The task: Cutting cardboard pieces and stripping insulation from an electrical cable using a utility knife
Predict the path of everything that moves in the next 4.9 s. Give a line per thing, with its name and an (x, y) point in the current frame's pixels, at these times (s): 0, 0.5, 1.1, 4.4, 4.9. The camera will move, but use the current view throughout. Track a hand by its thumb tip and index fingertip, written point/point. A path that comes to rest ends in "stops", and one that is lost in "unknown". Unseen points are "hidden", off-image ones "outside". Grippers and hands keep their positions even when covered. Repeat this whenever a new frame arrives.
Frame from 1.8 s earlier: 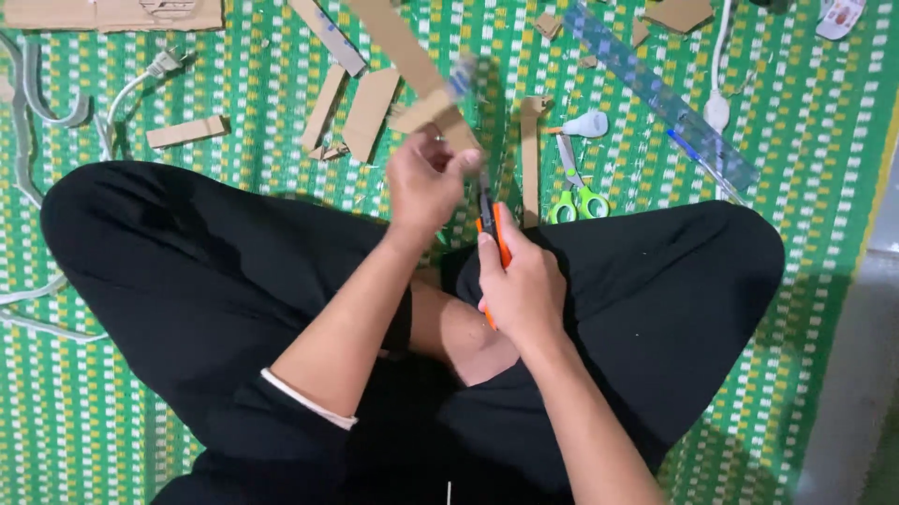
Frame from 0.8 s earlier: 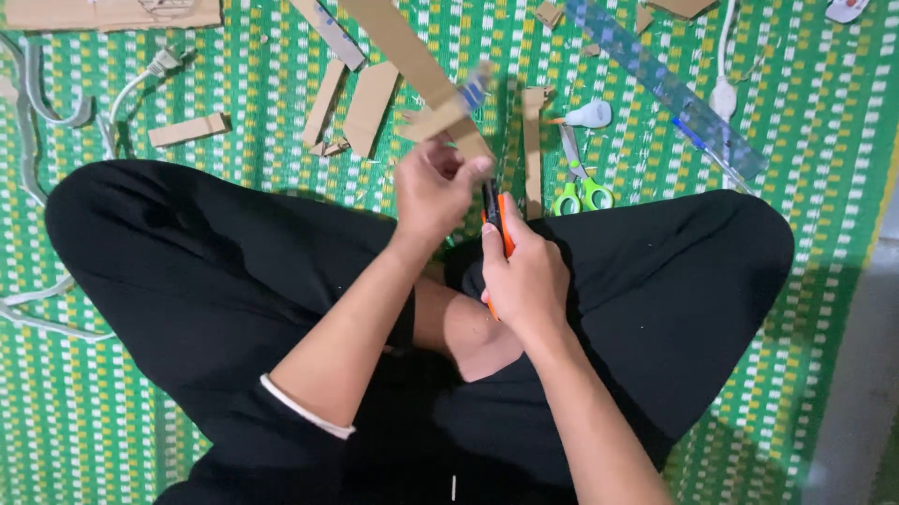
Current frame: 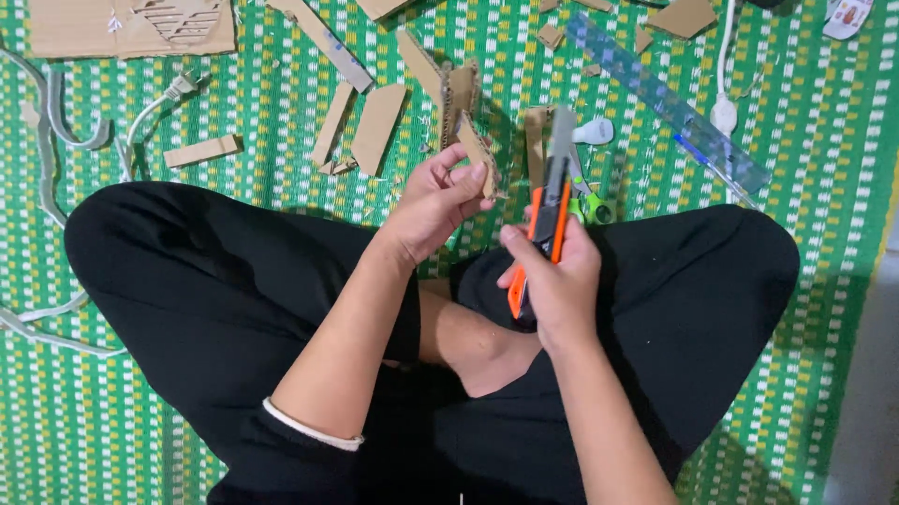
orange utility knife: (548, 217) (574, 207) (628, 158) hidden hidden
cardboard sword: (449, 101) (469, 107) (452, 95) stops
grey electrical cable: (63, 341) (63, 341) (63, 341) (63, 341) (97, 363)
left hand: (475, 167)/(479, 152) (508, 194)/(504, 171) (483, 192)/(469, 171) (100, 222)/(70, 219) (182, 250)/(171, 238)
right hand: (510, 233)/(532, 214) (513, 220)/(546, 205) (549, 192)/(580, 165) unknown

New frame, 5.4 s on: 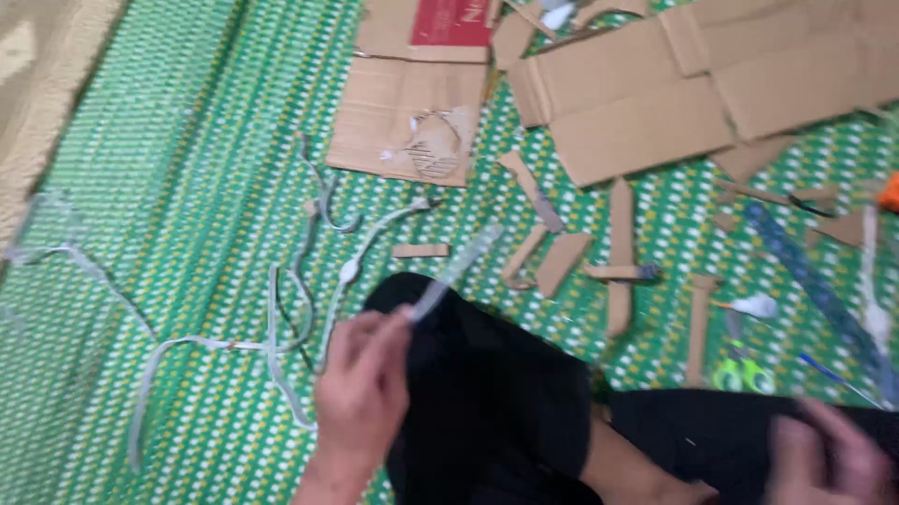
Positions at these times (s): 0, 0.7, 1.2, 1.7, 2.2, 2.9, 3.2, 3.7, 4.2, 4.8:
orange utility knife: hidden outside outside outside outside outside outside (784, 394) (643, 431) (661, 447)
grey electrical cable: (337, 379) (595, 463) (603, 464) (556, 454) (503, 410) (474, 382) (552, 398) (579, 394) (584, 393) (594, 414)
left hand: (404, 338)/(409, 315) (607, 492)/(635, 461) (607, 471)/(627, 458) (552, 474)/(546, 465) (492, 445)/(494, 457) (480, 420)/(494, 436) (561, 420)/(566, 447) (584, 410)/(587, 436) (585, 410)/(595, 428) (597, 393)/(602, 426)
right hand: (743, 431)/(767, 405) (769, 441)/(719, 405) (769, 426)/(733, 393) (784, 395)/(762, 373) (722, 339)/(698, 323) outside (897, 345)/outside (771, 405)/(776, 376) (635, 443)/(632, 404) (661, 452)/(643, 419)

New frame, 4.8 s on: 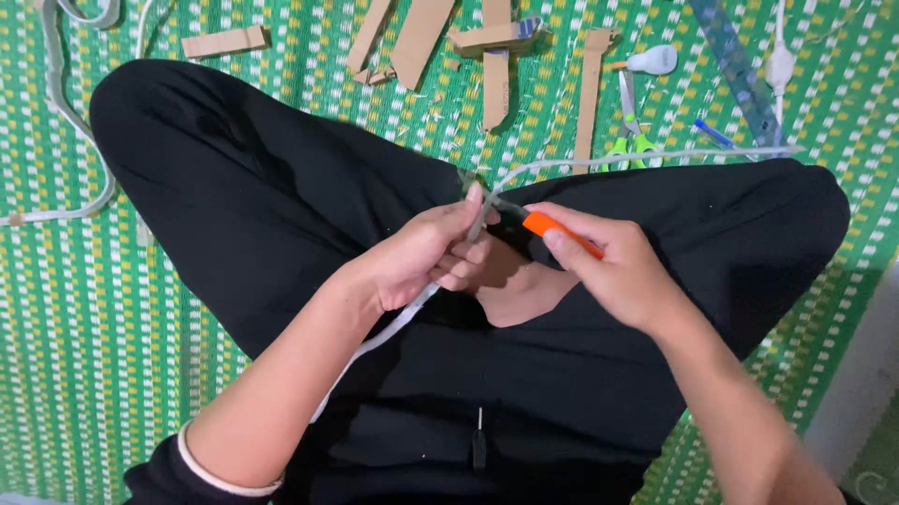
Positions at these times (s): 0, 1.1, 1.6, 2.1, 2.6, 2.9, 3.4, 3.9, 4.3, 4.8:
orange utility knife: (548, 227) (537, 226) (546, 211) (542, 209) (553, 196) (557, 205) (587, 181) (587, 186) (530, 213) (524, 215)
grey electrical cable: (482, 213) (482, 201) (493, 185) (489, 184) (489, 189) (487, 188) (473, 183) (452, 181) (469, 191) (468, 189)
left hand: (477, 185)/(488, 222) (504, 200)/(484, 254) (489, 182)/(472, 241) (483, 196)/(484, 254) (479, 205)/(487, 237) (477, 201)/(486, 239) (472, 207)/(478, 241) (448, 201)/(459, 240) (462, 203)/(466, 240) (463, 206)/(471, 241)
right hand: (553, 235)/(535, 207) (532, 234)/(531, 201) (541, 213)/(547, 178) (534, 224)/(538, 184) (544, 212)/(553, 252) (556, 205)/(556, 236) (573, 193)/(557, 219) (579, 180)/(563, 212) (521, 214)/(519, 249) (520, 220)/(516, 255)

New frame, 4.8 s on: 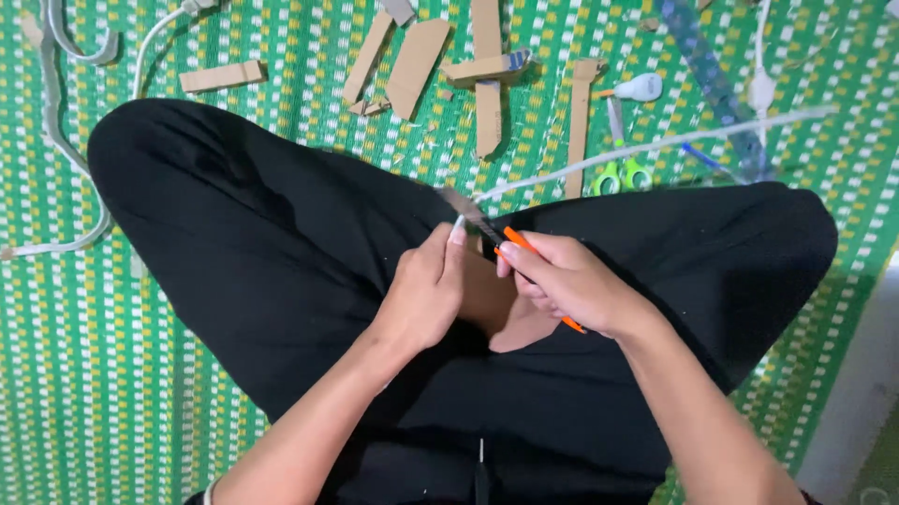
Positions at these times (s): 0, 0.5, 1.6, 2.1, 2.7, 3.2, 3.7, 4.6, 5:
orange utility knife: (517, 245) (514, 243) (539, 216) (546, 217) (553, 226) (518, 250) (503, 244) (507, 257) (525, 242)
grey electrical cable: (462, 219) (458, 222) (466, 224) (468, 226) (453, 236) (460, 231) (459, 233) (465, 215) (465, 226)
left hand: (458, 236)/(466, 268) (454, 236)/(460, 272) (467, 246)/(464, 261) (463, 247)/(461, 267) (451, 249)/(455, 286) (455, 244)/(458, 282) (454, 243)/(458, 281) (461, 234)/(465, 275) (464, 238)/(472, 269)
right hand: (513, 246)/(511, 280) (506, 246)/(529, 280) (542, 229)/(534, 250) (540, 229)/(535, 257) (546, 222)/(535, 257) (510, 259)/(522, 270) (501, 252)/(529, 222) (498, 257)/(495, 219) (513, 246)/(507, 211)

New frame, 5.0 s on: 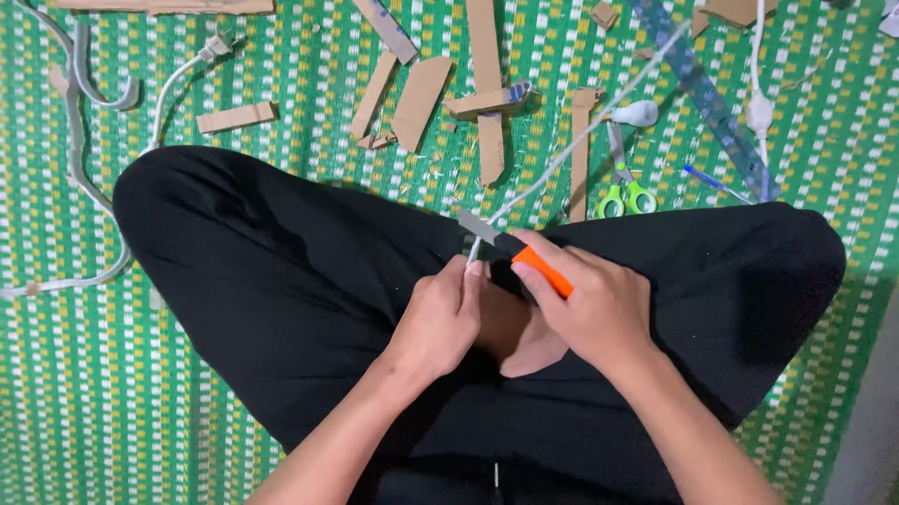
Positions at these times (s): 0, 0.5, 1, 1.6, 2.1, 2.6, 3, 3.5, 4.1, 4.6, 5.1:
orange utility knife: (534, 265) (531, 272) (532, 242) (684, 41) (563, 183) (530, 198) stops
grey electrical cable: (475, 250) (484, 254) (509, 267) (548, 174) (580, 83) (585, 88) (585, 86) (586, 81) stops
left hand: (474, 262)/(482, 291) (491, 269)/(487, 283) (505, 325)/(500, 302) (437, 308)/(437, 335) (507, 237)/(482, 247) (492, 212)/(477, 232) (489, 206)/(478, 226) (489, 206)/(480, 230) stops
right hand: (521, 270)/(516, 236) (518, 272)/(514, 255) (504, 247)/(508, 257) (629, 61)/(632, 86) (545, 195)/(576, 195) (541, 210)/(563, 220) (536, 213)/(552, 218) (534, 209)/(550, 213) (543, 203)/(561, 207) stops

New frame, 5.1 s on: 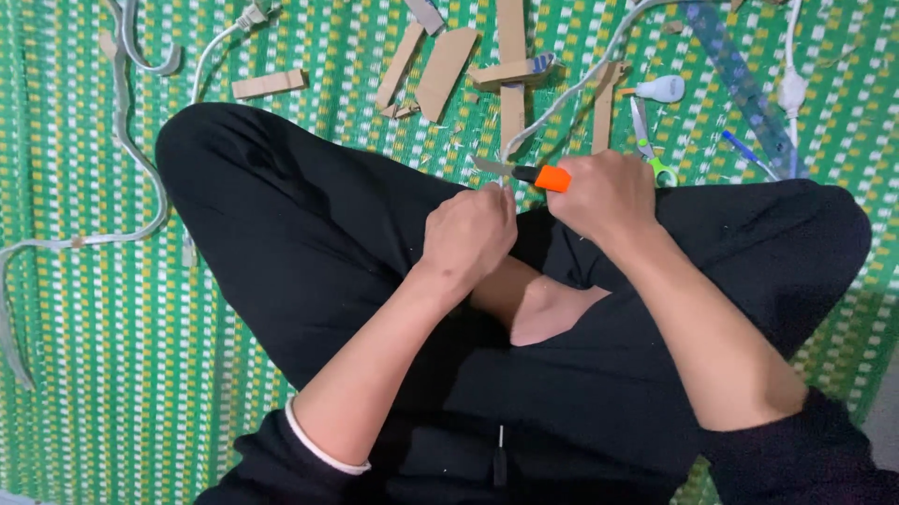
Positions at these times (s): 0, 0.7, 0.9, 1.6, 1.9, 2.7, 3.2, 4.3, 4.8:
orange utility knife: (545, 177) (554, 161) (552, 171) (554, 173) (547, 176) (624, 139) (629, 154) (623, 130) (609, 112)
grey electrical cable: (607, 59) (607, 61) (593, 52) (598, 45) (584, 32) (553, 10) (320, 102) hidden hidden
cardboard strip with T-shaped head: (603, 112) (603, 112) (603, 112) (603, 112) (603, 112) (603, 112) (603, 112) (603, 112) (622, 80)
left hand: (504, 191)/(494, 216) (511, 195)/(498, 219) (509, 190)/(498, 217) (517, 207)/(502, 226) (512, 207)/(499, 225) (413, 124)/(400, 138) (86, 316)/(91, 347) unknown
right hand: (567, 189)/(584, 191) (577, 177)/(593, 181) (574, 182)/(588, 180) (571, 182)/(585, 186) (562, 183)/(581, 183) (624, 140)/(640, 155) (613, 147)/(631, 159) (608, 135)/(631, 155) (607, 133)/(626, 114)

